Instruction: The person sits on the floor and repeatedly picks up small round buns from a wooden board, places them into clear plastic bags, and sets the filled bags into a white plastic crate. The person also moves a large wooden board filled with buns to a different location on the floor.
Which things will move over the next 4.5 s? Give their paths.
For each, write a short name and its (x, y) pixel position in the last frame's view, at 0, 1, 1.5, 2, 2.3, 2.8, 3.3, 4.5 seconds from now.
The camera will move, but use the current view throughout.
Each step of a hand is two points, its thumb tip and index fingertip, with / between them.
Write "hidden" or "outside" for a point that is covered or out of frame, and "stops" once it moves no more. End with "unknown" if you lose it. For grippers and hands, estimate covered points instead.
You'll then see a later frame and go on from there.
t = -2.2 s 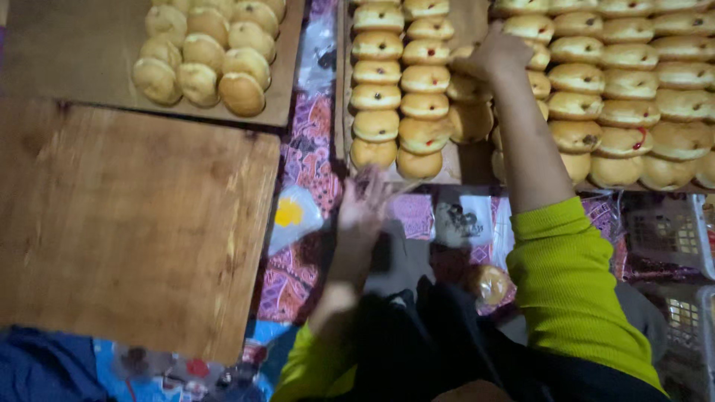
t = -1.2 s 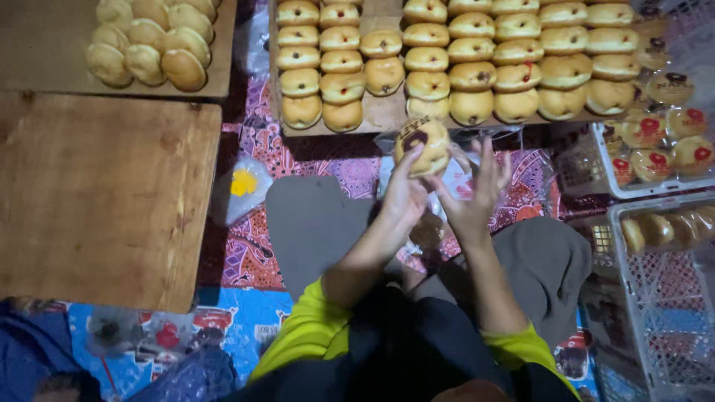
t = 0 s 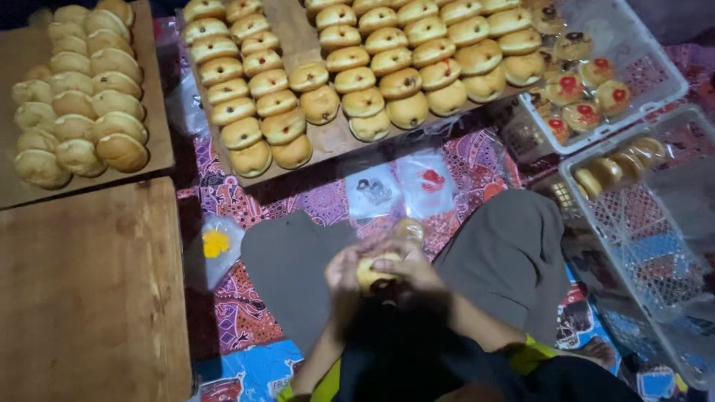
round golden bun: (378, 271) (399, 283) stops
round golden bun: (308, 77) (308, 77) (308, 77) (315, 84) (319, 77) (377, 172) (421, 180) (406, 303)
clear bag with black logo: (380, 279) (399, 283) stops
clear bag with black logo: hidden (370, 208) (344, 210) (284, 201) (297, 172) (338, 172) (405, 164) (408, 294)
left hand: (352, 247)/(373, 240) (369, 215)/(347, 187) (325, 202)/(318, 199) (264, 198)/(273, 181) (273, 175)/(289, 158) (333, 170)/(338, 158) (391, 172)/(384, 151) (398, 276)/(411, 272)
right hand: (376, 263)/(369, 253) (360, 195)/(358, 189) (345, 216)/(334, 201) (301, 92)/(323, 45) (316, 87)/(329, 35) (374, 197)/(417, 141) (406, 203)/(471, 161) (447, 190)/(459, 189)

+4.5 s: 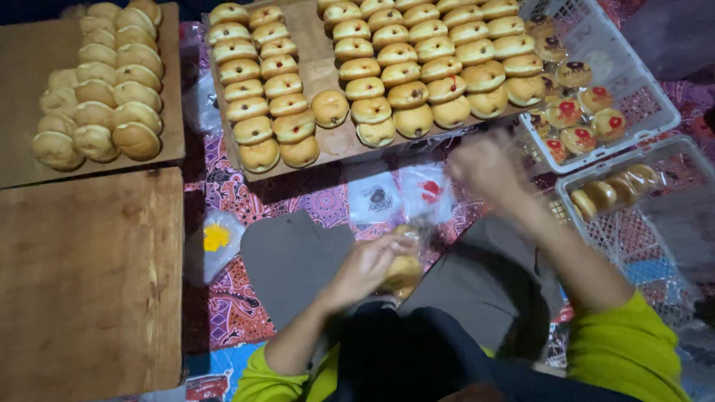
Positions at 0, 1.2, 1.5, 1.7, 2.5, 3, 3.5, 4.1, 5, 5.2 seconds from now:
round bun in clear wrapper: (407, 237) (407, 237) (407, 237) (433, 238) (594, 246) (584, 232) (589, 226) stops
round golden bun: (396, 263) (396, 263) (396, 263) (396, 263) (388, 268) (388, 252) (391, 238) (394, 233) (654, 190) hidden
round golden bun: (400, 271) (390, 292) (419, 256) (407, 244) (569, 229) (592, 229) (593, 223) (589, 226) (605, 218) (605, 218)
clear bag with black logo: (396, 263) (396, 263) (396, 263) (396, 263) (388, 268) (388, 252) (391, 238) (394, 233) (654, 190) hidden
clear bag with black logo: (402, 264) (388, 291) (418, 255) (406, 244) (569, 229) (591, 230) (591, 224) (587, 228) (613, 214) (613, 214)
left hand: (393, 245)/(407, 244) (342, 287)/(331, 272) (393, 256)/(383, 252) (392, 262)/(390, 241) (390, 261)/(396, 276) (376, 262)/(373, 247) (378, 248)/(375, 236) (379, 243)/(375, 233) (429, 218)/(428, 204) (364, 229)/(364, 218)
right hand: (446, 169)/(458, 168) (400, 287)/(391, 271) (430, 248)/(421, 237) (419, 250)/(409, 244) (584, 270)/(576, 227) (574, 242)/(611, 218) (575, 243)/(621, 205) (578, 225)/(606, 218) (638, 212)/(649, 201) (629, 201)/(633, 197)

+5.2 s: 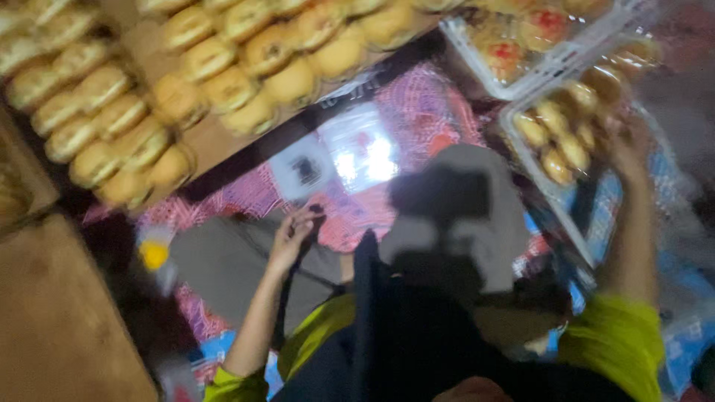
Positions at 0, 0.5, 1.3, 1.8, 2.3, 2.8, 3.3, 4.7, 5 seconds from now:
round golden bun: (180, 98) (180, 98) (180, 98) (176, 109) (223, 223) (292, 192) (379, 283) (513, 293) (593, 206)
clear bag with black logo: hidden (315, 192) (310, 176) (219, 195) (198, 218) (288, 187) (377, 275) (508, 292) (591, 205)
left hand: (308, 227)/(306, 212) (313, 207)/(290, 179) (308, 187)/(276, 162) (198, 206)/(213, 186) (169, 224)/(183, 198) (288, 190)/(302, 171) (359, 249)/(371, 244) (460, 303)/(470, 276) (380, 237)/(381, 217)
right hand: (608, 119)/(614, 110) (318, 187)/(307, 178) (311, 183)/(303, 168) (194, 137)/(183, 88) (245, 241)/(226, 172) (295, 248)/(305, 198) (373, 252)/(368, 243) (521, 293)/(513, 268) (588, 214)/(597, 198)

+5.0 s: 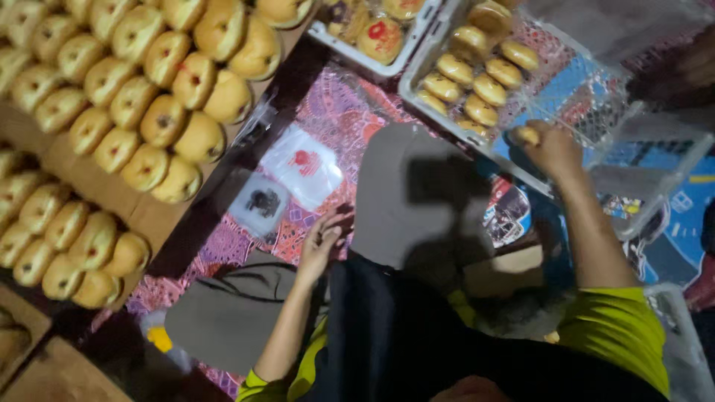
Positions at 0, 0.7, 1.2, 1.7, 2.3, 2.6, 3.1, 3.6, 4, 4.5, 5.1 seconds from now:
round golden bun: hidden hidden hidden hidden hidden hidden hidden hidden hidden outside (242, 242)
clear bag with red logo: hidden hidden hidden hidden hidden hidden hidden (273, 173) (190, 237) (245, 196) (234, 209)
stack of red-logo plastic bags: (302, 165) (302, 165) (302, 165) (314, 145) (327, 120) (346, 117) (312, 165) (301, 157) stops
left hand: (338, 230)/(336, 211) (324, 181)/(289, 151) (321, 165)/(289, 138) (320, 180)/(292, 147) (363, 253)/(359, 232) (296, 251)/(292, 233) (320, 177)/(289, 149) (256, 180)/(243, 172) (175, 239)/(188, 225) (230, 189)/(243, 183) (206, 229)/(228, 207)
right hand: (524, 145)/(528, 127) (292, 157)/(283, 151) (345, 207)/(346, 198) (334, 134)/(341, 120) (351, 135)/(359, 128) (355, 119)/(360, 114) (315, 143)/(314, 129) (271, 180)/(260, 164) (1, 88)/(24, 79) outside (265, 259)/(256, 188)

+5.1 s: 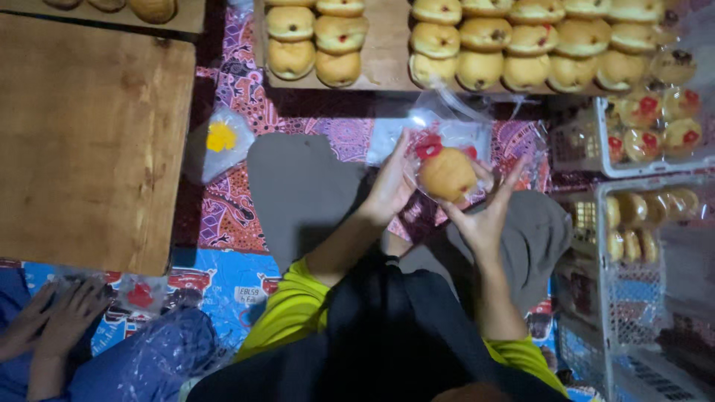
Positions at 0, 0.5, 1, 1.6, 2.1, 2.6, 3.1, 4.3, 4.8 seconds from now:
round golden bun: (448, 174) (425, 198) (388, 198) (428, 221) (384, 197) (347, 178) (401, 220) (421, 211) (421, 211)
round golden bun: hidden hidden hidden hidden hidden hidden hidden outside (384, 98)
clear bag with red logo: (438, 145) (428, 189) (386, 194) (428, 211) (384, 194) (347, 180) (401, 220) (421, 211) (421, 211)
clear bag with red logo: hidden hidden hidden hidden hidden hidden hidden (265, 99) (334, 75)
left hand: (405, 136)/(430, 138) (418, 181)/(431, 185) (384, 191)/(389, 186) (415, 196)/(426, 196) (424, 249)/(444, 224) (332, 208)/(328, 206) (397, 205)/(390, 195) (238, 100)/(255, 77) (307, 73)/(335, 65)
right hand: (440, 200)/(525, 158) (458, 210)/(462, 195) (465, 149)/(478, 140) (456, 192)/(450, 178) (449, 255)/(438, 239) (388, 191)/(384, 190) (404, 216)/(405, 205) outside (390, 128)/(447, 55)

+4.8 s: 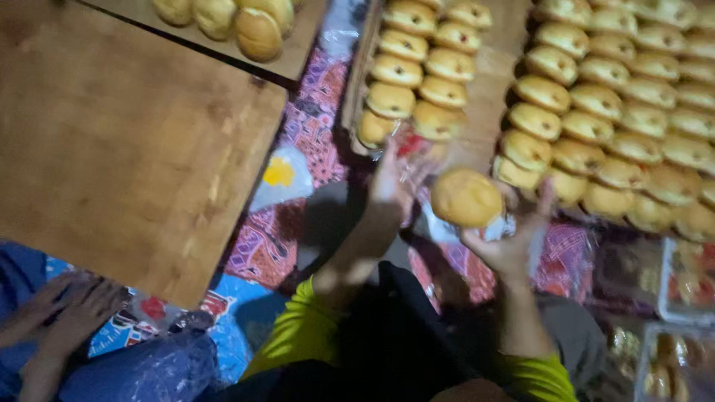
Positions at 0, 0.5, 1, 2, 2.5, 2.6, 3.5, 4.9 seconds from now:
round golden bun: (466, 198) (477, 223) (502, 360) (356, 287) (473, 323) (504, 344) hidden hidden
clear bag with red logo: (411, 148) (476, 217) (502, 358) (356, 287) (473, 323) (504, 344) hidden hidden
clear bag with red logo: hidden hidden hidden hidden hidden hidden (550, 253) (483, 213)
left hand: (386, 141)/(414, 138) (477, 218)/(485, 206) (510, 345)/(526, 351) (342, 305)/(341, 296) (452, 322)/(450, 301) (482, 351)/(481, 324) (530, 254)/(533, 230) (457, 199)/(476, 202)
right hand: (462, 227)/(549, 182) (521, 290)/(588, 283) (529, 356)/(527, 334) (378, 293)/(382, 277) (488, 312)/(474, 304) (497, 352)/(493, 336) (588, 297)/(587, 290) (480, 296)/(474, 256)

